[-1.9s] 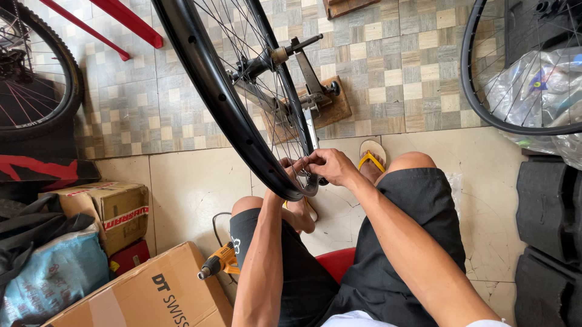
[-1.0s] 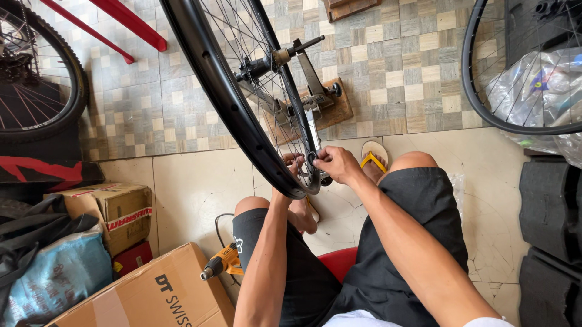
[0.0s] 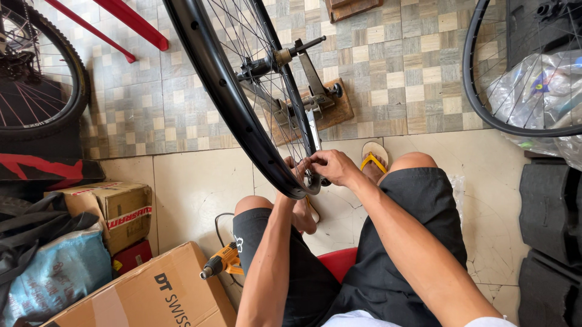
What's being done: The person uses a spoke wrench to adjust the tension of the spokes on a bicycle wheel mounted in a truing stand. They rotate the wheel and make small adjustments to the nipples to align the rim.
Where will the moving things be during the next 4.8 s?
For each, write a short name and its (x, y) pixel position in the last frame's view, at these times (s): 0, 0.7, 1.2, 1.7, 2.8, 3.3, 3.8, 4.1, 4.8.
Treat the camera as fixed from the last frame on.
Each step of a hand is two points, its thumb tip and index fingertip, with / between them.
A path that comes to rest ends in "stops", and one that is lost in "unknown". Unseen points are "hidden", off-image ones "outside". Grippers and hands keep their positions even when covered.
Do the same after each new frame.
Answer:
small metal spoke wrench: (309, 167) (307, 166) (309, 168) (316, 148) (307, 166) (311, 163) (302, 165) (305, 148) (308, 161)
left hand: (307, 158)/(296, 172) (303, 159)/(302, 165) (310, 157)/(293, 169) (293, 150)/(294, 152) (305, 156)/(303, 164) (307, 153)/(299, 167) (291, 148)/(293, 143) (299, 150)/(298, 145) (302, 153)/(300, 152)
right hand: (311, 165)/(309, 163) (308, 170)/(304, 147) (312, 165)/(309, 162) (318, 149)/(314, 146) (309, 168)/(311, 161) (301, 169)/(305, 144) (304, 167)/(307, 165) (311, 148)/(311, 147) (313, 161)/(307, 154)

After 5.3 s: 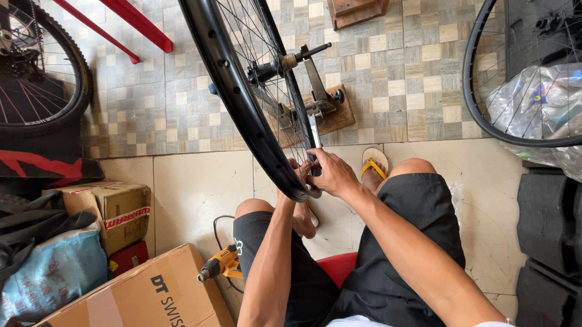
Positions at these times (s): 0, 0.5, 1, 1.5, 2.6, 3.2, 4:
small metal spoke wrench: (314, 170) (308, 167) (313, 152) (312, 165) (314, 163) (313, 171) (315, 164)
left hand: (309, 157)/(298, 173) (287, 150)/(289, 153) (303, 156)/(304, 150) (307, 155)/(306, 155) (313, 161)/(308, 166) (314, 157)/(302, 171) (308, 156)/(306, 152)
right hand: (306, 178)/(310, 151) (310, 169)/(306, 160) (318, 152)/(315, 147) (317, 164)/(309, 160) (313, 170)/(312, 152) (313, 171)/(308, 171) (318, 162)/(311, 160)

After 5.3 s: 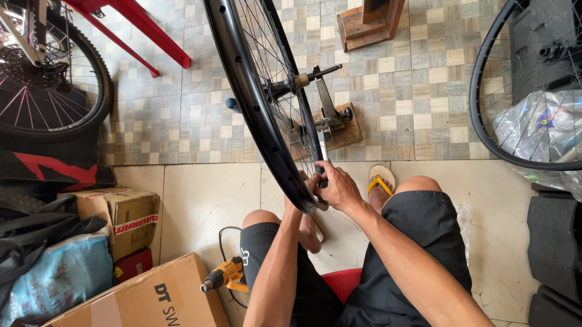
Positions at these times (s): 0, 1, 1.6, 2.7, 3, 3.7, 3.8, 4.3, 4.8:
small metal spoke wrench: (321, 182) (320, 171) (317, 180) (322, 180) (321, 182) (325, 166) (329, 161) (317, 178) (321, 181)
left hand: (318, 174)/(306, 188) (310, 167)/(307, 165) (312, 168)/(303, 185) (317, 172)/(305, 183) (318, 171)/(307, 183) (299, 160)/(305, 157) (303, 163)/(305, 159) (308, 169)/(308, 168) (316, 172)/(308, 184)
right hand: (312, 185)/(317, 163) (323, 172)/(318, 168) (323, 177)/(314, 170) (315, 188)/(320, 163) (313, 187)/(318, 160) (324, 169)/(326, 167) (328, 165)/(331, 164) (320, 181)/(322, 179) (310, 189)/(319, 165)

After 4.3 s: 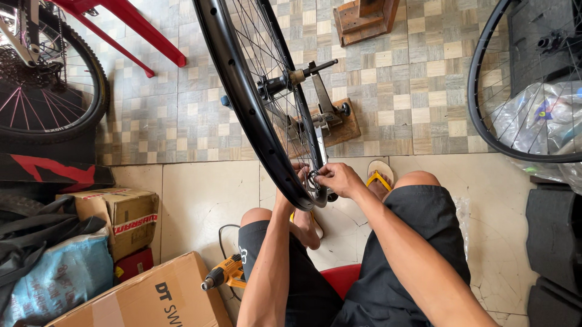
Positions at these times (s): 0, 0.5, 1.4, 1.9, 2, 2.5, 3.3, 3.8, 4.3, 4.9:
left hand: (305, 168)/(306, 167) (313, 171)/(306, 184) (297, 162)/(308, 167) (308, 168)/(304, 167) (308, 168)/(304, 165) (312, 170)/(308, 183) (301, 163)/(297, 180) (300, 167)/(302, 158) (304, 166)/(302, 162) (306, 166)/(305, 166)
right hand: (317, 180)/(319, 178) (307, 188)/(316, 164) (311, 177)/(312, 175) (318, 175)/(314, 176) (316, 178)/(314, 179) (317, 181)/(312, 170) (312, 184)/(311, 160) (309, 182)/(313, 180) (318, 176)/(315, 173) (322, 178)/(312, 168)

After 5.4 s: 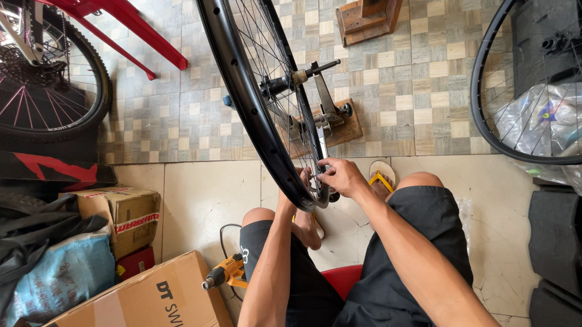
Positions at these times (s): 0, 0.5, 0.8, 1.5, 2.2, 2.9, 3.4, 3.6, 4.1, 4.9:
small metal spoke wrench: (318, 177) (315, 179) (319, 177) (317, 179) (324, 165) (318, 177) (317, 179) (317, 179) (321, 179) (309, 182)
left hand: (308, 168)/(308, 177) (308, 168)/(306, 180) (315, 173)/(304, 186) (313, 175)/(306, 182) (300, 160)/(302, 168) (312, 169)/(310, 167) (310, 170)/(311, 177) (311, 173)/(313, 178) (314, 172)/(308, 179) (304, 165)/(303, 157)
right hand: (319, 177)/(318, 164) (319, 181)/(315, 170) (319, 185)/(316, 164) (315, 184)/(313, 169) (326, 165)/(324, 161) (320, 177)/(316, 174) (315, 183)/(311, 172) (316, 184)/(313, 173) (316, 186)/(318, 164) (313, 185)/(315, 177)

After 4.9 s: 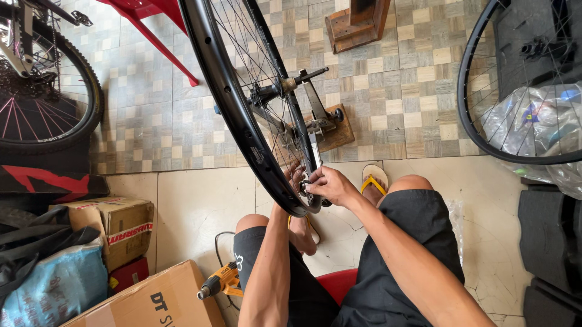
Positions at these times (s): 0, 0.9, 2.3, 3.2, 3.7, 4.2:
left hand: (300, 168)/(298, 160) (304, 173)/(302, 169) (309, 179)/(295, 186) (302, 175)/(299, 173) (302, 175)/(300, 184) (306, 177)/(299, 186)

